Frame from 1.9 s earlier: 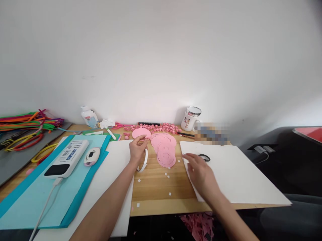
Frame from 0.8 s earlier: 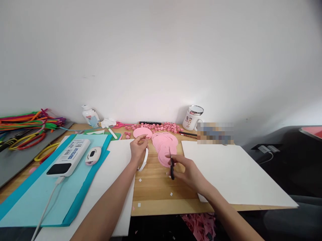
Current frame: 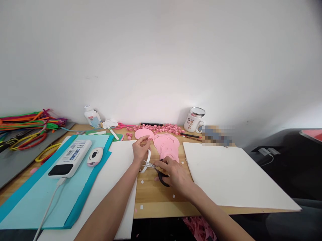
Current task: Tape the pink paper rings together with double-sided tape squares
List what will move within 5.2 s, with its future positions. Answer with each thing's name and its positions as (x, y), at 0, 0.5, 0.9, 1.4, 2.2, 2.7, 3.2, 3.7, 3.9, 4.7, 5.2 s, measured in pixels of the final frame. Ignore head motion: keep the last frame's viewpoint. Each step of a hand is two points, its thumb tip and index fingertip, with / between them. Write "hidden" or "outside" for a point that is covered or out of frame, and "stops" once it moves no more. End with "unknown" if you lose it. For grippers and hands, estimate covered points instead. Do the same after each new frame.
black-handled scissors: (159, 171) (159, 170) (159, 170) (167, 162) (200, 159) (200, 160) (200, 158) stops
small rolled pink paper flower: (150, 137) (150, 138) (152, 139) (154, 141) (150, 138) (156, 140) (159, 142) (159, 144) stops
left hand: (152, 140)/(150, 137) (152, 140)/(150, 137) (153, 142)/(152, 138) (155, 144)/(155, 140) (151, 141)/(150, 138) (158, 142)/(158, 140) (161, 144)/(160, 142) (161, 144)/(161, 143) (161, 144)/(161, 142) (160, 144)/(160, 142) (161, 145)/(163, 144)
right hand: (160, 178)/(154, 167) (157, 177)/(155, 168) (159, 177)/(158, 170) (172, 161)/(163, 158) (193, 148)/(191, 152) (190, 150)/(191, 153) (183, 144)/(184, 146) (162, 144)/(166, 141) (164, 144)/(167, 141) (164, 144)/(163, 147) (163, 145)/(163, 148)

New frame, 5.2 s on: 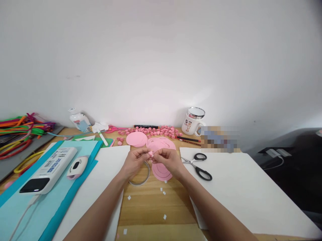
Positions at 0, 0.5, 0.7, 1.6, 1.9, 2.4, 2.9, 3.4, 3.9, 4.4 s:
small rolled pink paper flower: (151, 155) (152, 154) (151, 153) (152, 155) (153, 156) (152, 155) (145, 147) (149, 151) (151, 153) (151, 153)
left hand: (152, 155)/(154, 153) (152, 155)/(153, 152) (152, 154)/(153, 151) (152, 155)/(155, 155) (152, 155)/(155, 155) (153, 155)/(156, 154) (146, 150)/(146, 147) (149, 153)/(151, 151) (150, 154)/(153, 153) (151, 154)/(154, 154)
right hand: (153, 155)/(154, 158) (155, 155)/(159, 152) (155, 154)/(158, 153) (153, 155)/(152, 157) (154, 155)/(153, 157) (153, 154)/(154, 158) (149, 175)/(149, 172) (156, 155)/(154, 155) stops

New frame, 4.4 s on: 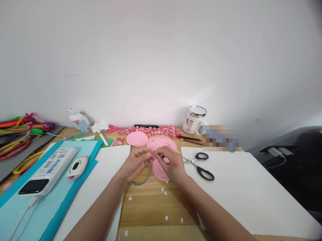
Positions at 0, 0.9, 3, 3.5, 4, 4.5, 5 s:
small rolled pink paper flower: (152, 153) (152, 154) (160, 130) hidden hidden hidden hidden
pink paper spiral ring: (161, 170) (161, 170) (161, 170) (161, 170) (161, 170) (162, 166) (159, 158)
left hand: (152, 154)/(155, 154) (155, 155)/(157, 153) (147, 155)/(151, 153) (146, 154)/(149, 159) (146, 154)/(149, 156) (149, 156)/(153, 153) (151, 150)/(154, 154)
right hand: (158, 155)/(154, 156) (156, 155)/(153, 154) (162, 131)/(160, 132) unknown

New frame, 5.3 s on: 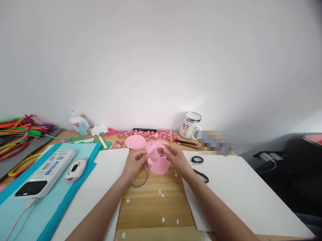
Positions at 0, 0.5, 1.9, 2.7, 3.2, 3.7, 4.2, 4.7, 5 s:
pink paper spiral ring: (156, 156) (159, 159) (159, 174) (156, 173) (155, 172) (155, 171) (155, 171) (157, 176) (158, 177)
left hand: (152, 154)/(151, 157) (152, 155)/(154, 152) (157, 162)/(158, 164) (155, 159)/(155, 161) (155, 159)/(154, 161) (155, 158)/(155, 160) (154, 158)/(154, 160) (155, 157)/(153, 160) (157, 158)/(154, 161)
right hand: (164, 151)/(160, 147) (160, 157)/(159, 152) (158, 159)/(158, 157) (159, 158)/(156, 159) (160, 161)/(156, 159) (160, 160)/(155, 158) (160, 161)/(156, 158) (160, 161)/(155, 158) (159, 164)/(157, 160)

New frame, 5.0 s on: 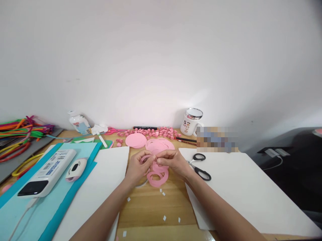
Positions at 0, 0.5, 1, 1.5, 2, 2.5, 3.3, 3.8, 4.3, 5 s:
right hand: (158, 162)/(157, 158) (158, 160)/(157, 158) (159, 158)/(157, 158) (160, 159)/(158, 151) (160, 158)/(158, 151) (161, 157)/(158, 151) (160, 158)/(159, 151) (160, 157)/(160, 151) (163, 153)/(164, 150) (161, 158)/(158, 155)

